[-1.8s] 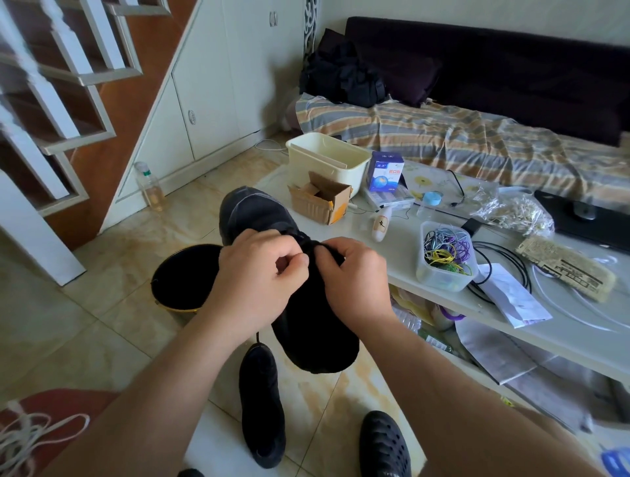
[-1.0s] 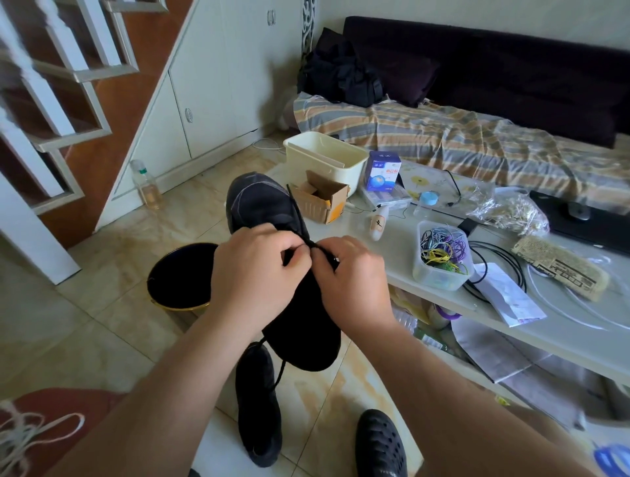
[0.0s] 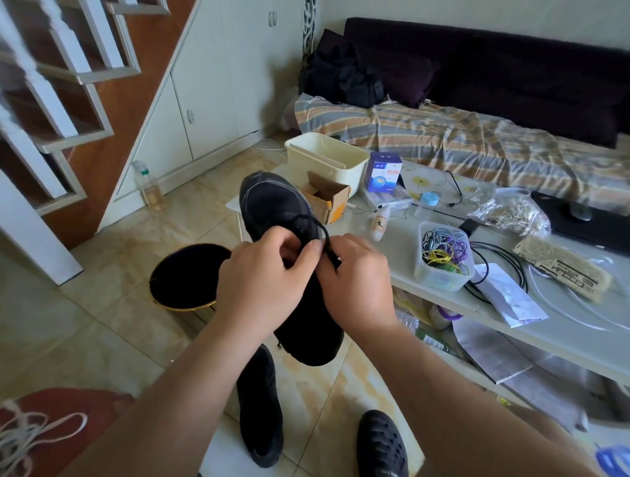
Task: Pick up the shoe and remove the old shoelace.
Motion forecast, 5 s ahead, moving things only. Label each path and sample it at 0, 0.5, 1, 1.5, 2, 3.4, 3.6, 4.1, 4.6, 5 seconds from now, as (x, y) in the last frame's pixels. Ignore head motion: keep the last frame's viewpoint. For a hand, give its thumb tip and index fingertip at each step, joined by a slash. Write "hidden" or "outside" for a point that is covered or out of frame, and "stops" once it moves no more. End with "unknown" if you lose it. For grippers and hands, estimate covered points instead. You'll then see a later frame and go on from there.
black sneaker: (299, 277) (301, 277) (298, 283) (298, 277) (294, 288) (331, 253) (319, 249) (295, 263) (289, 295) (288, 292)
black shoelace: (307, 226) (293, 277) (298, 276) (284, 273) (284, 271) (284, 258) (261, 294) (268, 240) (285, 247) (287, 237)
left hand: (319, 239)/(300, 247) (303, 256)/(299, 241) (291, 255)/(301, 256) (300, 235)/(306, 250) (273, 241)/(281, 238) (274, 265)/(269, 286) (237, 328)/(240, 275) (267, 242)/(259, 245) (273, 248)/(265, 258) (271, 246)/(263, 255)
right hand: (324, 250)/(329, 266) (327, 241)/(324, 246) (319, 257)/(307, 221) (328, 246)/(314, 226) (318, 253)/(309, 247) (366, 228)/(359, 228) (362, 230)/(356, 229) (330, 244)/(326, 243) (307, 249)/(306, 256) (318, 234)/(312, 220)

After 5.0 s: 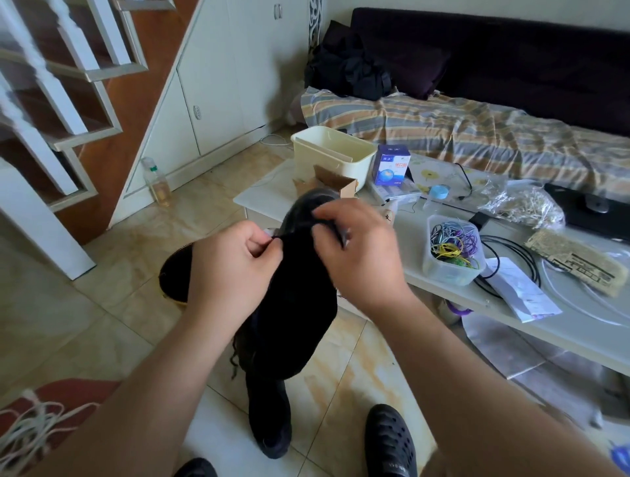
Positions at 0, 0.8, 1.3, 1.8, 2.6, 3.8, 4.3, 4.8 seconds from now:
black sneaker: (294, 285) (285, 296) (290, 309) (294, 314) (283, 310) (297, 306) (289, 298) (296, 319)
black shoelace: (293, 230) (328, 253) (302, 252) (292, 262) (326, 271) (298, 255) (326, 234) (297, 257)
left hand: (277, 240)/(269, 249) (268, 249)/(264, 259) (274, 256)/(267, 264) (283, 258)/(275, 267) (262, 259)/(259, 267) (279, 253)/(281, 256) (258, 246)/(263, 251) (282, 259)/(283, 262)
right hand: (324, 227)/(318, 213) (365, 241)/(373, 232) (328, 248)/(324, 251) (293, 270)/(290, 260) (342, 224)/(344, 230) (308, 263)/(324, 271) (371, 227)/(368, 233) (311, 255)/(311, 256)

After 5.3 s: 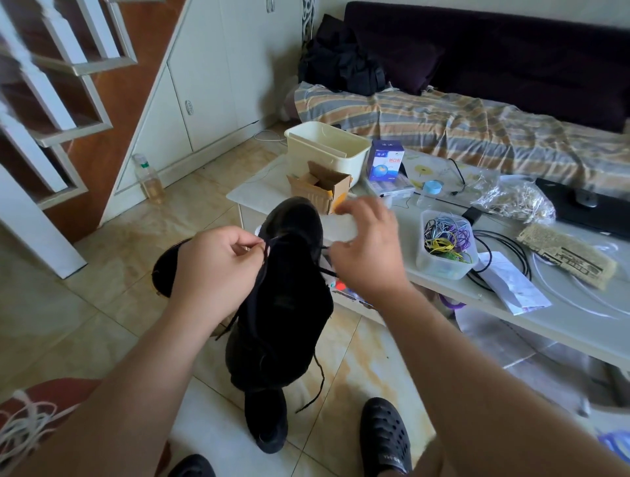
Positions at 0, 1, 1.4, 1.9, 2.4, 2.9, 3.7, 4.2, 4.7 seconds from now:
black sneaker: (283, 297) (286, 298) (287, 309) (283, 281) (299, 266) (292, 282) (287, 284) (298, 288) (295, 283)
black shoelace: (295, 244) (290, 240) (287, 250) (266, 234) (285, 222) (274, 232) (269, 231) (233, 214) (296, 241)
left hand: (261, 243)/(265, 247) (265, 246)/(267, 251) (268, 252)/(270, 257) (253, 242)/(255, 245) (278, 245)/(270, 219) (257, 223)/(257, 203) (275, 230)/(278, 223) (170, 163)/(194, 179) (283, 236)/(282, 240)
right hand: (340, 245)/(334, 217) (309, 252)/(305, 224) (312, 253)/(310, 253) (299, 259)/(305, 261) (325, 227)/(328, 243) (308, 251)/(310, 252) (303, 247)/(305, 251) (323, 249)/(326, 257) (315, 247)/(319, 256)

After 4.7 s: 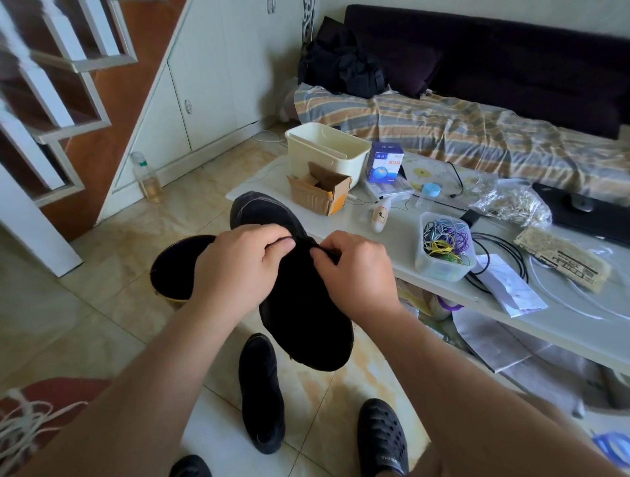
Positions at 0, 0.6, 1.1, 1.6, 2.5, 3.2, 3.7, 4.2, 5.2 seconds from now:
black sneaker: (297, 283) (300, 292) (307, 290) (306, 280) (300, 299) (327, 317) (327, 313) (282, 377) (329, 369)
black shoelace: (298, 241) (292, 254) (257, 236) (259, 258) (300, 261) (251, 211) (278, 311) (329, 267) (380, 273)
left hand: (285, 236)/(285, 240) (299, 255)/(291, 256) (235, 196)/(242, 209) (265, 233)/(263, 245) (284, 250)/(279, 246) (210, 181)/(203, 149) (280, 303)/(274, 315) (346, 269)/(335, 287) (399, 274)/(380, 272)
right hand: (317, 248)/(321, 257) (317, 252)/(319, 260) (326, 256)/(327, 261) (328, 249)/(326, 257) (311, 280)/(314, 273) (354, 290)/(346, 281) (330, 276)/(336, 264) (320, 349)/(315, 346) (330, 281)/(332, 278)

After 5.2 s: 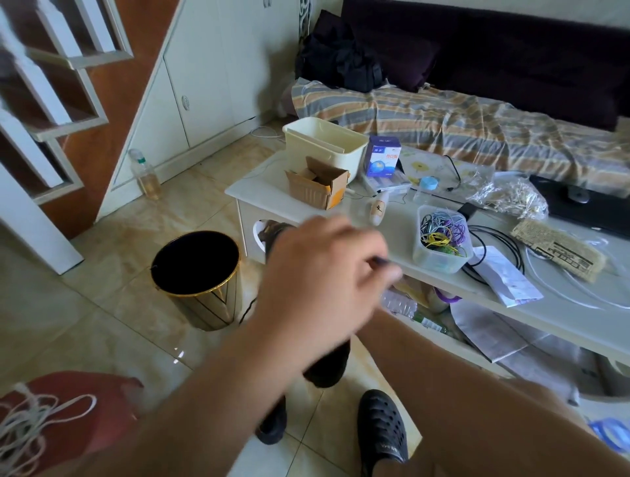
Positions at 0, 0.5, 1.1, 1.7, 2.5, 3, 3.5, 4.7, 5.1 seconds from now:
black sneaker: (328, 359) (312, 291) (290, 260) (292, 243) (275, 248) (303, 246) (307, 241) (308, 271) (296, 274)
black shoelace: (376, 262) (272, 275) (294, 209) (255, 198) (244, 214) (281, 240) (286, 267) (279, 282) (271, 305)
left hand: (394, 263)/(375, 261) (273, 227)/(256, 223) (273, 187)/(290, 210) (208, 159)/(231, 174) (211, 198)/(236, 205) (258, 209)/(277, 220) (297, 228)/(280, 214) (280, 216)/(278, 226) (284, 241)/(286, 231)
right hand: (328, 273)/(331, 271) (330, 261)/(338, 267) (308, 248)/(319, 249) (310, 250)/(300, 250) (299, 272)/(308, 244) (291, 270)/(304, 273) (320, 249)/(328, 251) (315, 269)/(320, 272) (308, 276)/(313, 279)

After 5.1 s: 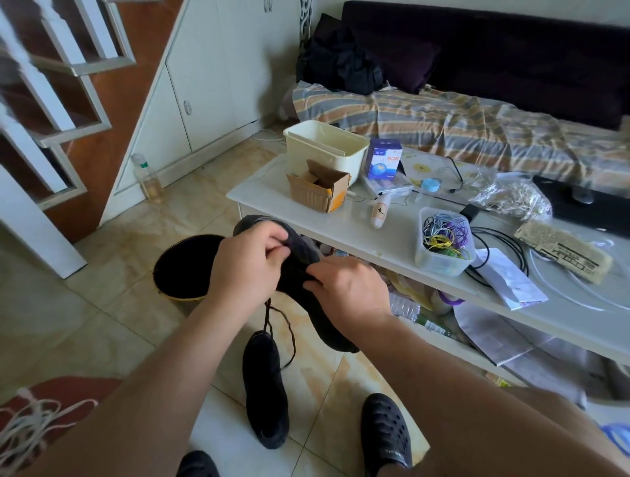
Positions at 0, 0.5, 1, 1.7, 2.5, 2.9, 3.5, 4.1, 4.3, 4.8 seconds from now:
black sneaker: (297, 278) (300, 265) (300, 255) (310, 263) (338, 281) (319, 286) (314, 291) (314, 289) (331, 307) (325, 303)
black shoelace: (272, 310) (270, 266) (271, 294) (286, 294) (251, 288) (299, 304) (274, 266) (262, 265) (228, 179) (264, 291)
left hand: (284, 245)/(287, 235) (253, 224)/(261, 224) (268, 233)/(256, 260) (286, 241)/(284, 236) (202, 204)/(207, 204) (291, 245)/(288, 267) (286, 240)/(275, 250) (275, 214)/(277, 231) (176, 121)/(185, 134) (277, 249)/(277, 240)
right hand: (309, 280)/(314, 283) (312, 263)/(315, 263) (317, 260)/(320, 260) (315, 256)/(320, 256) (344, 262)/(348, 262) (321, 273)/(326, 269) (312, 279)/(316, 275) (314, 278)/(318, 275) (332, 288)/(335, 283) (325, 286)/(329, 283)

